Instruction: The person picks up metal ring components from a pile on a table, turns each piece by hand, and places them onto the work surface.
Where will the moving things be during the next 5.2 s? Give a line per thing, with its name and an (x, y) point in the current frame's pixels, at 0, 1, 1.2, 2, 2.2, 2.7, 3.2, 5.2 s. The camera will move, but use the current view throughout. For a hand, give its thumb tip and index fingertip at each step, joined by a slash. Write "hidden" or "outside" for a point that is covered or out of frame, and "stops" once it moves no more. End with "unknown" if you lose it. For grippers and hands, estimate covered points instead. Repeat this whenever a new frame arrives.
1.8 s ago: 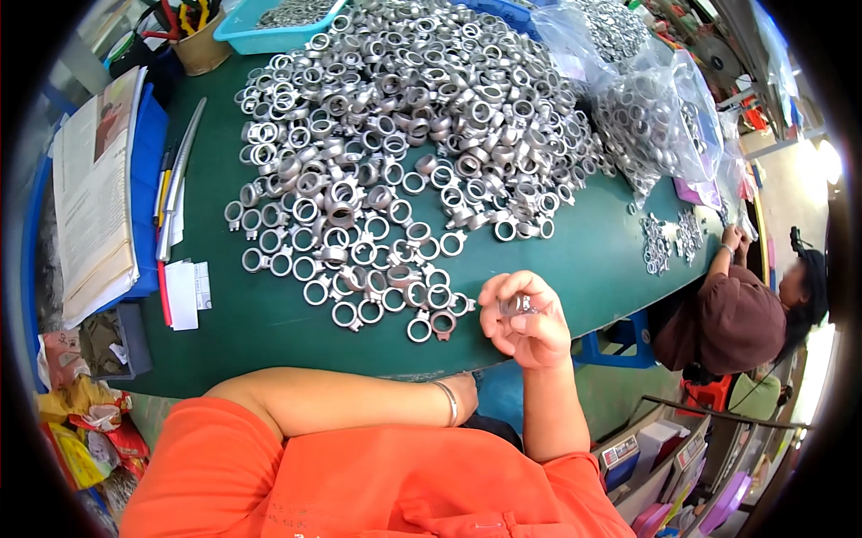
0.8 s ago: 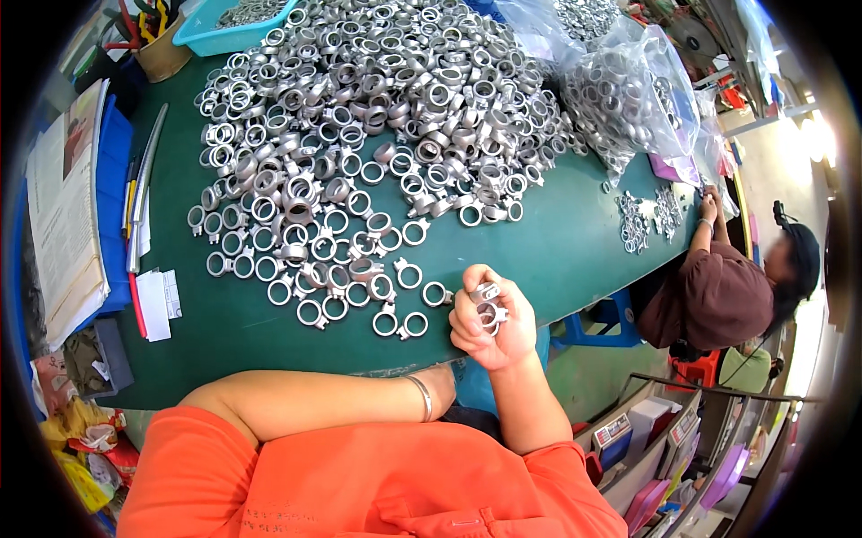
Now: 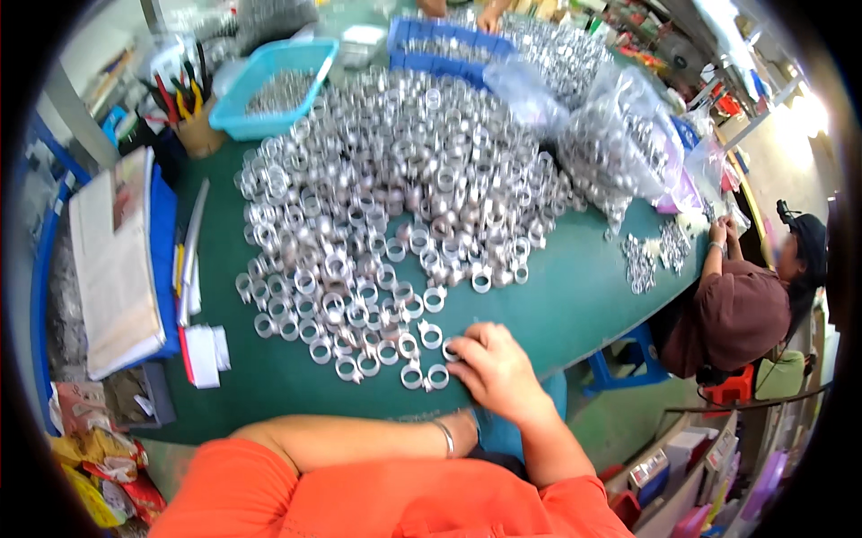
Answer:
silver metal ring: (451, 350) (488, 333) (474, 341) stops
small silver metal piece: hidden (431, 115) (431, 115) (405, 141) (404, 142) (425, 127) (422, 185) (416, 217)
left hand: (459, 444)/(454, 429) (455, 438)/(457, 421) (457, 440)/(458, 423) (461, 447)/(460, 431) (462, 447)/(460, 432) (463, 445)/(461, 431) (467, 448)/(464, 434) (469, 452)/(463, 445)
right hand: (459, 363)/(459, 348) (491, 344)/(497, 338) (478, 343)/(486, 336) (409, 159)/(423, 137) (408, 159)/(416, 144) (430, 146)/(436, 129) (442, 198)/(443, 179) (437, 227)/(433, 214)

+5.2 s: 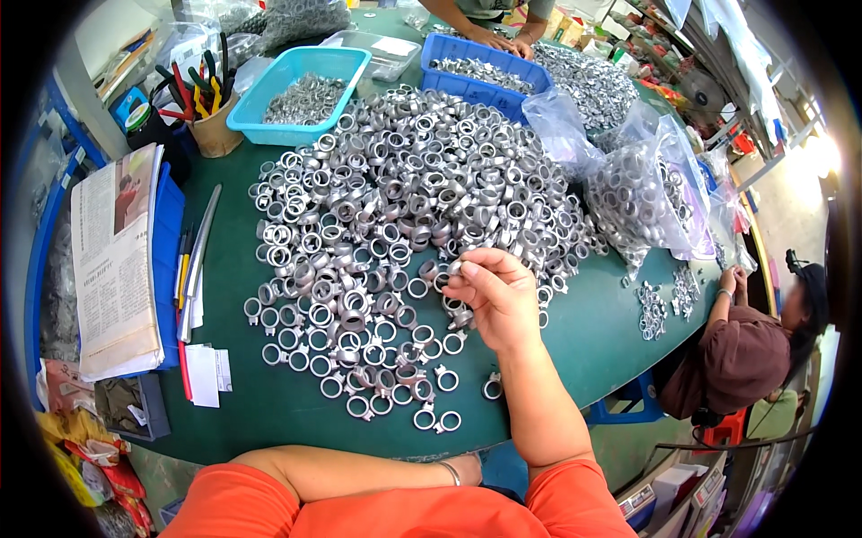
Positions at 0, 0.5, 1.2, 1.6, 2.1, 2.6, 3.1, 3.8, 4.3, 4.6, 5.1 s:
silver metal ring: (493, 389) (493, 389) (493, 389) (493, 389) (493, 397) (497, 412) (512, 413) (501, 430) hidden hidden hidden
silver metal ring: (450, 421) (450, 421) (450, 421) (450, 421) (450, 421) (450, 421) (450, 421) (469, 435) (487, 420) (497, 412) (534, 434)
silver metal ring: (447, 381) (447, 381) (447, 381) (447, 381) (447, 381) (447, 381) (447, 381) (447, 381) (449, 382) (465, 405) (514, 440)
left hand: (466, 484)/(461, 476) (471, 483)/(469, 474) (475, 486)/(470, 477) (471, 490)/(464, 482) (456, 487)/(460, 474) (457, 484)/(457, 472) (459, 483)/(456, 476) (447, 497)/(453, 484) (457, 487)/(460, 479) (452, 485)/(452, 476) (449, 482)/(446, 471)
right hand: (468, 269)/(466, 255) (466, 269)/(465, 252) (494, 151)/(489, 142) (530, 341)/(531, 331) (484, 410)/(498, 387) (510, 419)/(499, 394) (497, 424)/(493, 409) (481, 436)/(478, 427) (450, 402)/(458, 388) (468, 417)/(475, 408) (514, 439)/(505, 432)

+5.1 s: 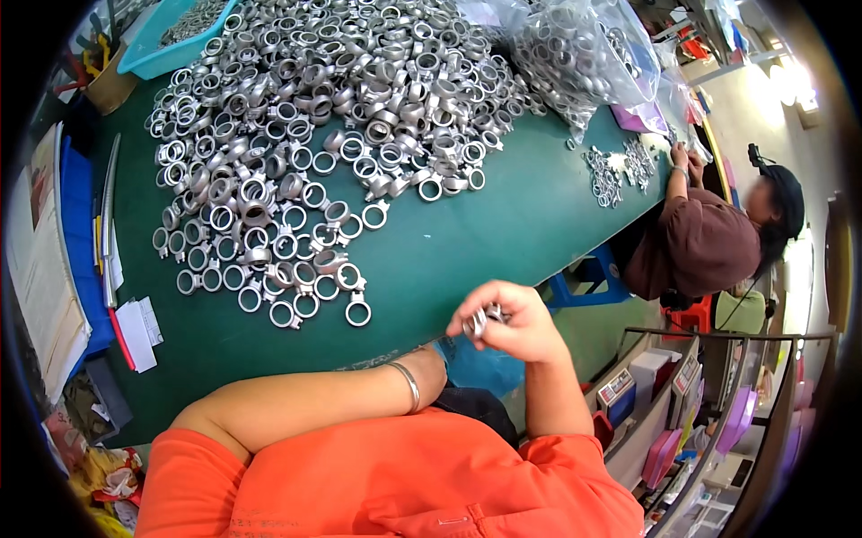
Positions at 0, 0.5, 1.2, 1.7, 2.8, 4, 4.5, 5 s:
silver metal ring: (358, 312) (399, 305) (452, 296) (461, 307) (474, 294) hidden hidden hidden
silver metal ring: hidden hidden hidden (467, 267) (467, 267) (508, 311) hidden hidden
silver metal ring: hidden hidden hidden (468, 243) (468, 243) (468, 243) (453, 253) (496, 270)
left hand: (419, 387)/(414, 375) (447, 377)/(443, 373) (427, 380)/(423, 366) stops
right hand: (475, 324)/(463, 316) (334, 347)/(306, 325) (458, 285)/(452, 260) (453, 327)/(469, 312) (475, 315)/(484, 300) (515, 307)/(501, 295) (450, 271)/(460, 255) (509, 260)/(498, 246)

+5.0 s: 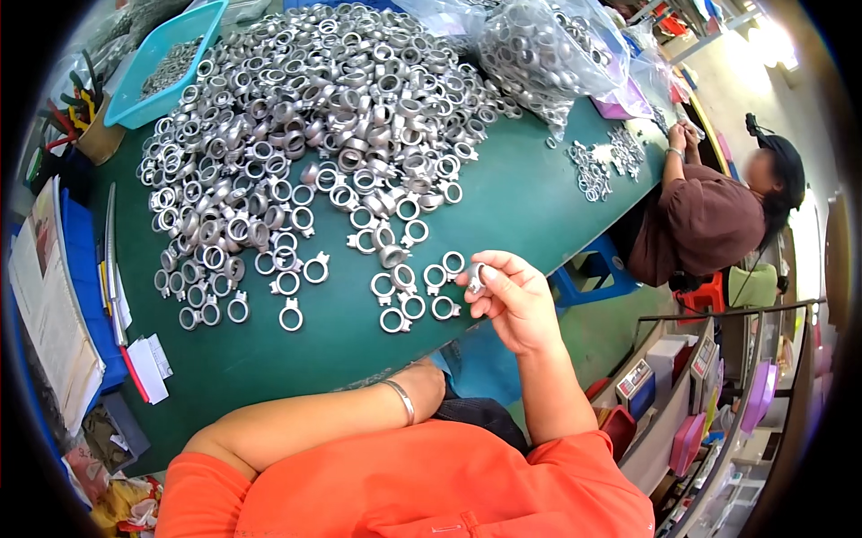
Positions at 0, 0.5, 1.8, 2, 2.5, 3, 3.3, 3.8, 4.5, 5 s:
silver metal ring: (477, 280) (496, 334) hidden hidden hidden hidden hidden hidden hidden hidden
silver metal ring: (454, 262) (454, 262) (457, 261) (466, 281) (497, 347) hidden hidden hidden hidden hidden
silver metal ring: (435, 276) (435, 276) (435, 276) (435, 276) (435, 276) (450, 288) (480, 318) hidden hidden hidden
silver metal ring: (403, 276) (403, 276) (403, 276) (403, 276) (403, 276) (403, 276) (403, 276) (410, 286) (481, 338) hidden
silver metal ring: (412, 307) (412, 307) (412, 307) (412, 307) (412, 307) (412, 307) (412, 307) (412, 307) (412, 307) (428, 317)
left hand: (425, 394)/(423, 378) (426, 393)/(424, 378) (433, 394)/(431, 373) (429, 401)/(420, 375) (445, 402)/(424, 379) stops
right hand: (490, 268)/(477, 256) (517, 334)/(510, 335) (472, 279)/(470, 270) (471, 289)/(471, 283) (504, 319)/(500, 313) (458, 301)/(457, 285) (492, 327)/(489, 319) (411, 296)/(421, 285) (503, 332)/(485, 333) (440, 333)/(450, 323)

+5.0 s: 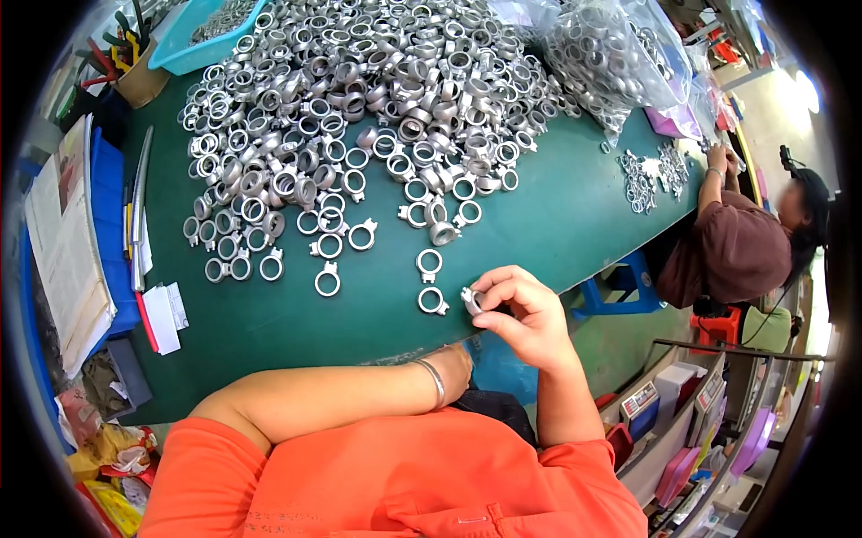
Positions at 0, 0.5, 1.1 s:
silver metal ring: (471, 301) (514, 331) hidden
silver metal ring: (431, 300) (431, 300) (460, 297)
left hand: (456, 392)/(439, 375) (458, 392)/(442, 373) (466, 380)/(456, 362)
right hand: (478, 320)/(489, 311) (527, 334)/(535, 330) (469, 301)/(469, 282)

